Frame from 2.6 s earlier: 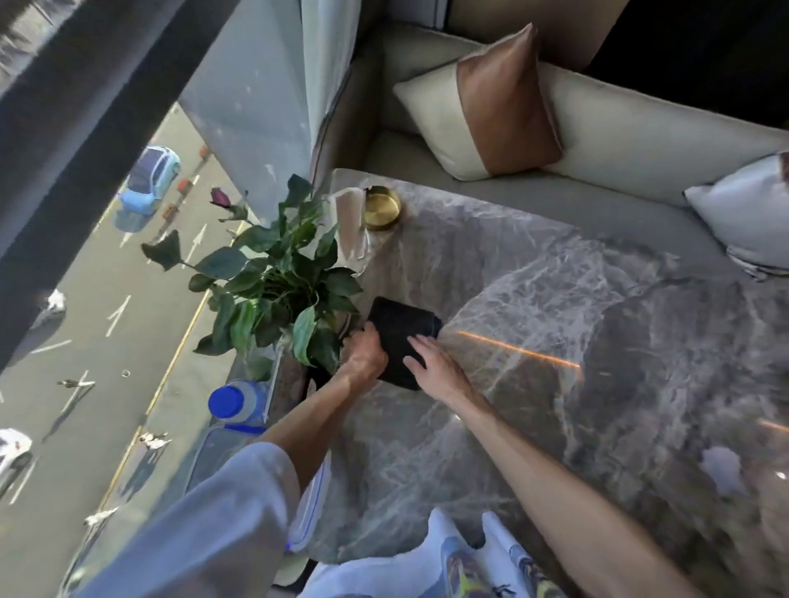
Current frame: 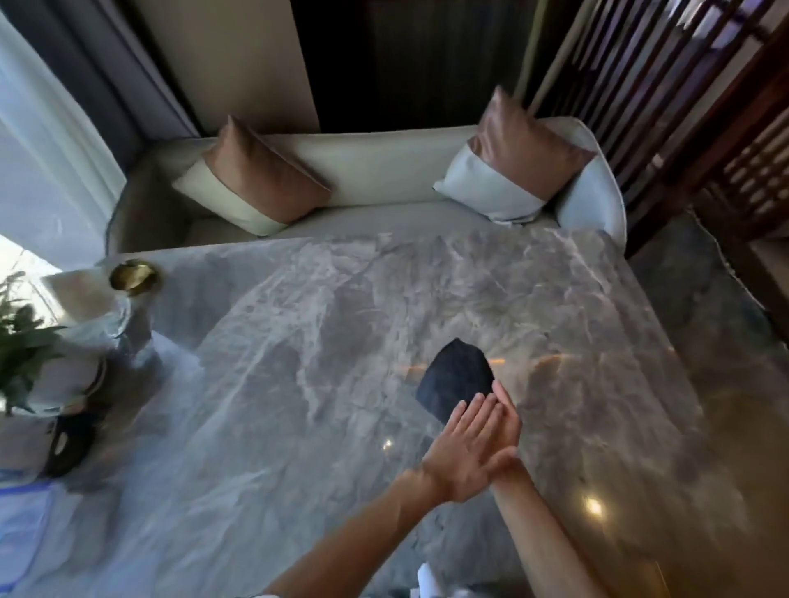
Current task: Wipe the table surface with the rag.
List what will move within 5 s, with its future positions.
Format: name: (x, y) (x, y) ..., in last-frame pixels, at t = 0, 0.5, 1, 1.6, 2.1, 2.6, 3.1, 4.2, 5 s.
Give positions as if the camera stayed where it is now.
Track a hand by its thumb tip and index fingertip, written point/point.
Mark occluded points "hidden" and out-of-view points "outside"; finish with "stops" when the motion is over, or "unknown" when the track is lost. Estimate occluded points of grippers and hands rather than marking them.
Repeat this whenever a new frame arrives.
dark folded rag: hidden (544, 322) (545, 353) (522, 354) (454, 367) (417, 380) (435, 348) (448, 411) (453, 367)
left hand: (512, 442)/(493, 397) (351, 394)/(328, 378) (345, 398)/(330, 376) stops

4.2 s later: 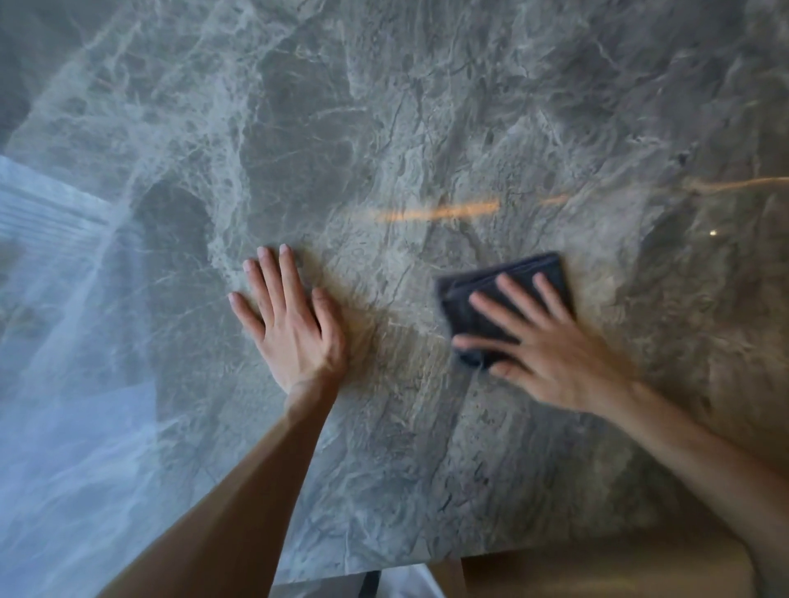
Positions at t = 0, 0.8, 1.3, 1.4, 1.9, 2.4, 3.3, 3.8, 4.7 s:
dark folded rag: (503, 308) (515, 225) (507, 219) (416, 283) (391, 320) (433, 268) (507, 217) (456, 412) (423, 585)
left hand: (311, 290)/(276, 250) (315, 293)/(279, 249) (316, 296)/(280, 250) (317, 297)/(281, 250) (322, 291)/(282, 249) (320, 293)/(281, 249) (327, 292)/(286, 247) (346, 349)/(327, 288) (258, 442)/(281, 399)
right hand: (487, 361)/(457, 329) (454, 232)/(463, 207) (457, 228)/(474, 202) (372, 317)/(368, 280) (354, 361)/(345, 318) (385, 303)/(379, 260) (451, 219)/(463, 192) (453, 473)/(420, 439) (429, 531)/(393, 563)

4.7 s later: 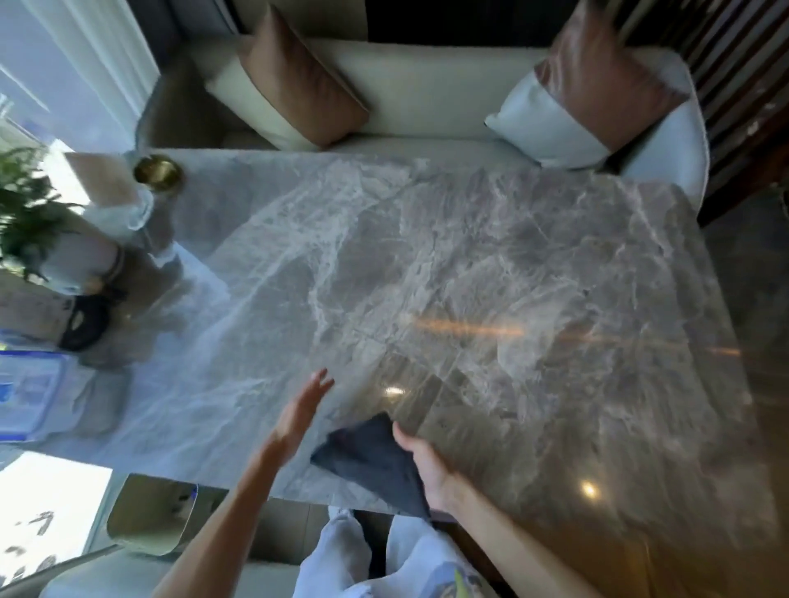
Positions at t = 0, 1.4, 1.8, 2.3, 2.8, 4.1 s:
dark folded rag: (376, 461) (79, 324) (100, 236) (151, 273) (161, 280) (158, 277)
left hand: (315, 373)/(327, 368) (55, 303)/(78, 296) (63, 247)/(63, 243) (122, 285)/(123, 288) (132, 300)/(130, 305) (119, 295)/(110, 300)
right hand: (385, 427)/(364, 452) (96, 300)/(108, 298) (131, 252)/(131, 239) (180, 272)/(178, 270) (142, 256)/(148, 253) (196, 257)/(206, 250)

